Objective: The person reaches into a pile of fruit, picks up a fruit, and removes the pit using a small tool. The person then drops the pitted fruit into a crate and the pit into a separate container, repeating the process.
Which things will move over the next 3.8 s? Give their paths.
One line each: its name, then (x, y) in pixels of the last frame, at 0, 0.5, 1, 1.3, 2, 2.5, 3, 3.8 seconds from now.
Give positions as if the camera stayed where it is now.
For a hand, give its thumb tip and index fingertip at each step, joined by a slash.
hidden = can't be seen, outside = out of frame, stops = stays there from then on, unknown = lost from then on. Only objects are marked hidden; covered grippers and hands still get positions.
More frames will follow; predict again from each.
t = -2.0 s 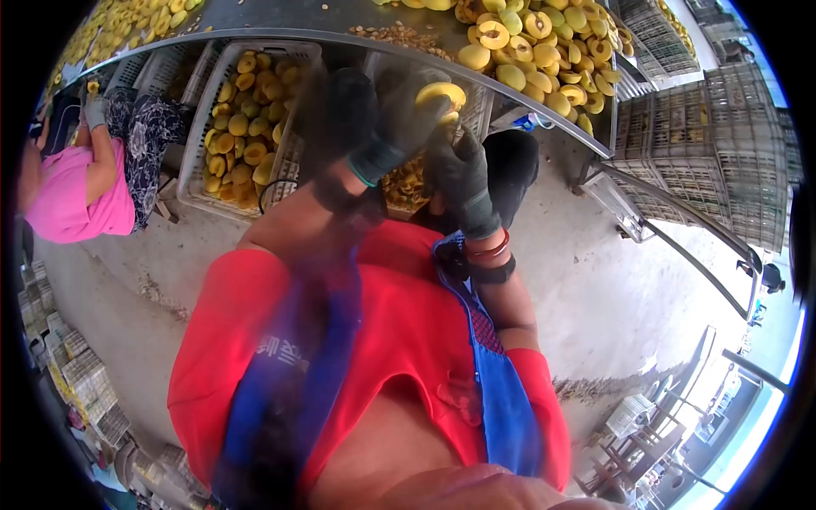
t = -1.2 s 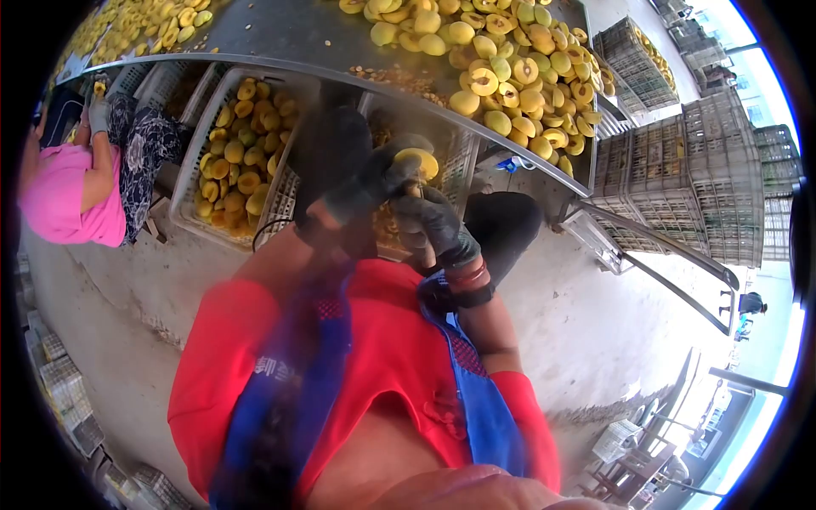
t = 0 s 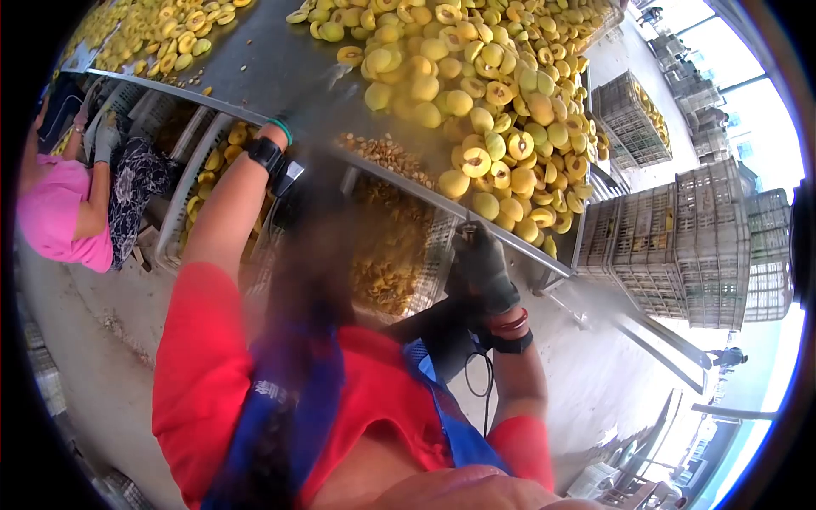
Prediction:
small metal pitting tool: (469, 227) (480, 133) (484, 67) (484, 42) (496, 76) (510, 130) (423, 258) (411, 250)
yellow peach half: hidden hidden hidden hidden hidden (408, 80) (399, 223) (392, 217)
pile of yellow peach halves: (478, 89) (478, 89) (460, 90) (450, 91) (459, 69) (484, 193) stops
left hand: (350, 90)/(348, 66) outside unknown
right hand: (457, 237)/(461, 226) (527, 93)/(532, 83) unknown

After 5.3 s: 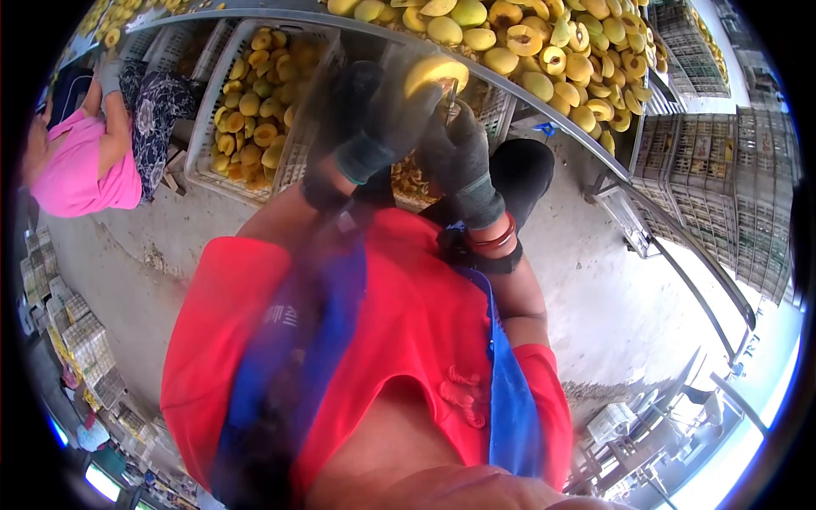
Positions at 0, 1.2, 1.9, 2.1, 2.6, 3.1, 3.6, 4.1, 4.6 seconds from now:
small metal pitting tool: (450, 106) (437, 115) (428, 120) (429, 118) (451, 99) (463, 105) (453, 116) (441, 126) (426, 132)
yellow peach half: (436, 78) (348, 36) hidden hidden hidden hidden hidden hidden hidden
yellow peach half: hidden hidden outside outside (424, 63) (449, 78) (445, 85) (436, 97) (423, 108)
left hand: (437, 90)/(435, 55) (348, 51)/(332, 25) (348, 1)/outside (352, 1)/outside (412, 76)/(423, 53) (453, 88)/(460, 64) (443, 88)/(455, 71) (436, 98)/(449, 85) (431, 102)/(445, 92)
right hand: (424, 116)/(429, 110) (419, 136)/(418, 138) (410, 133)/(415, 138) (413, 130)/(417, 133) (425, 111)/(443, 109) (435, 113)/(445, 117) (428, 125)/(427, 128) (421, 138)/(420, 144) (409, 149)/(411, 144)

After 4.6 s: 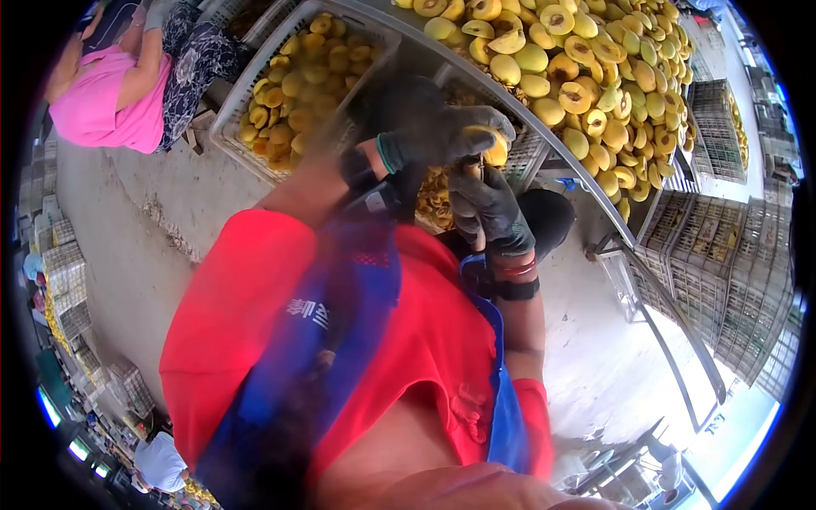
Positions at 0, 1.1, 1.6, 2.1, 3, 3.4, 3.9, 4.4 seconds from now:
small metal pitting tool: (479, 168) (476, 154) (486, 124) (513, 145) (504, 150) (483, 162) (470, 179) (453, 154)
yellow peach half: hidden hidden (460, 68) (513, 119) (516, 130) (497, 141) (487, 163) (459, 116)
left hand: (492, 142)/(504, 135) outside (443, 71)/(449, 51) (496, 124)/(513, 96) (509, 143)/(528, 124) (488, 112)/(505, 123) (490, 140)/(501, 145) (436, 91)/(445, 79)
right hand: (461, 179)/(462, 175) (460, 158)/(463, 163) (465, 139)/(484, 135) (482, 148)/(491, 150) (479, 157)/(486, 147) (461, 168)/(465, 170) (451, 187)/(448, 178) (433, 174)/(439, 173)

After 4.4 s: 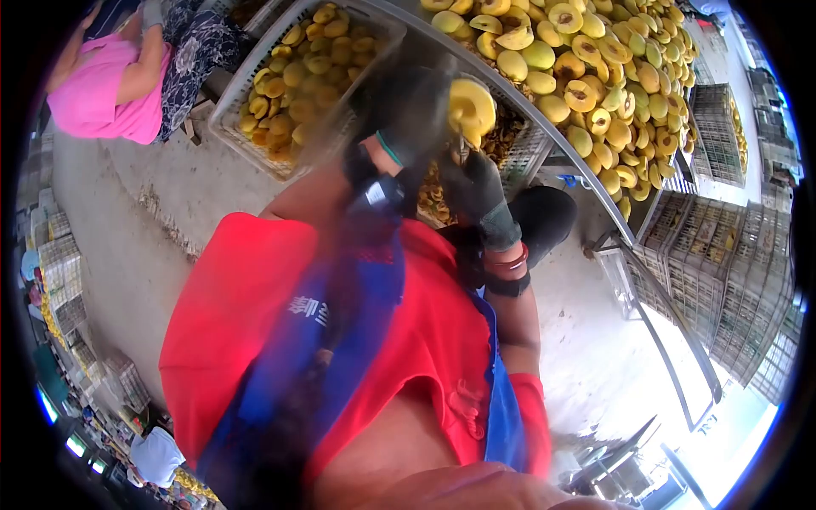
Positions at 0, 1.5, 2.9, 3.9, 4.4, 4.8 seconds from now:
small metal pitting tool: (460, 148) (498, 151) (518, 146) (503, 144) (500, 142) (489, 152)
yellow peach half: hidden outside (518, 107) (503, 113) (497, 113) (489, 122)
left hand: (446, 84)/(455, 72) (462, 20)/(450, 3) (518, 120)/(523, 95) (507, 118)/(520, 92) (501, 123)/(508, 96) (488, 120)/(503, 108)
right hand: (440, 167)/(446, 167) (482, 154)/(494, 158) (503, 141)/(496, 141) (490, 148)/(489, 159) (481, 147)/(478, 156) (474, 159)/(469, 161)

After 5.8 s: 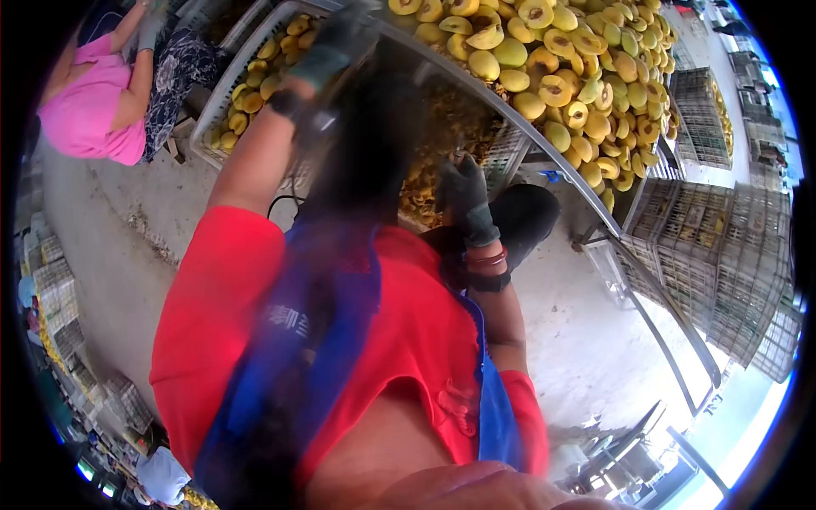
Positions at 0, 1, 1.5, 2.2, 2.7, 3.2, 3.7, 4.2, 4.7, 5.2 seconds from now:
small metal pitting tool: (456, 158) (499, 131) (493, 140) (493, 153) (472, 156) (465, 169) (453, 170) (450, 160) (459, 151) (456, 148)
yellow peach half: hidden (490, 101) (503, 117) (499, 127) (481, 132) (478, 152) (467, 153) (313, 45) hidden hidden
left hand: (376, 24)/(376, 5) (465, 103)/(471, 79) (487, 128)/(503, 103) (495, 140)/(506, 115) (471, 120)/(481, 106) (483, 111)/(492, 137) (476, 122)/(480, 140) (293, 42)/(289, 33) outside (413, 3)/outside
right hand: (441, 158)/(446, 167) (476, 138)/(484, 143) (469, 145)/(472, 147) (473, 156)/(468, 158) (457, 162)/(455, 158) (450, 176)/(450, 180) (439, 188)/(428, 178) (432, 176)/(433, 180) (444, 155)/(448, 156) (441, 156)/(445, 156)

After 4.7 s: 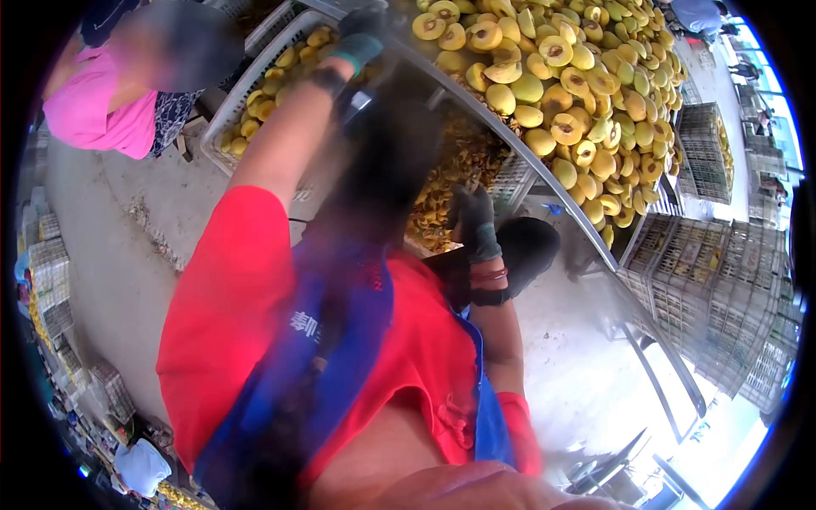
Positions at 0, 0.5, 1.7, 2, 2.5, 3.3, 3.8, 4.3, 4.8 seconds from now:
small metal pitting tool: (471, 185) (468, 181) (514, 176) (510, 173) (506, 175) (501, 187) (488, 203) (470, 207) (475, 190)
yellow peach half: hidden hidden (513, 148) (509, 146) (509, 145) (504, 154) (491, 171) (486, 178) (307, 73)
left hand: (389, 16)/(379, 6) (436, 28)/(426, 14) (512, 154)/(518, 129) (511, 151)/(512, 123) (508, 154)/(510, 126) (505, 158)/(508, 134) (496, 174)/(502, 153) (487, 184)/(497, 157) (304, 82)/(294, 72)
right hand: (456, 187)/(460, 188) (453, 189)/(457, 189) (485, 183)/(489, 186) (485, 180)/(492, 181) (481, 179)/(490, 178) (482, 191)/(477, 189) (473, 215)/(472, 214) (462, 218)/(461, 225) (460, 207)/(460, 212)

